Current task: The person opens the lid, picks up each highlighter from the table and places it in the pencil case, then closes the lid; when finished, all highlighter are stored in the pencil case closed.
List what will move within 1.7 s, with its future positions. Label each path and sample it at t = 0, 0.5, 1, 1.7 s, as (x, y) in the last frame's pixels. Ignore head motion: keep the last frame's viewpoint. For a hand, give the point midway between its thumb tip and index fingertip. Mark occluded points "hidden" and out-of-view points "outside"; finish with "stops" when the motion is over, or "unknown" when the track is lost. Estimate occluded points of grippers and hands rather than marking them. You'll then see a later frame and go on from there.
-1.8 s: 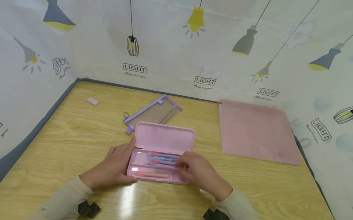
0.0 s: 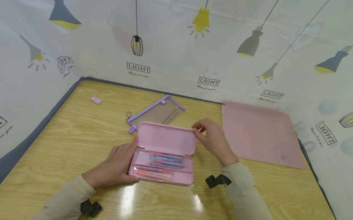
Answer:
pink hinged pencil case: (164, 153) (164, 154) (164, 161) (164, 166)
left hand: (141, 155) (141, 155) (141, 145) (143, 158)
right hand: (193, 129) (192, 131) (191, 148) (187, 165)

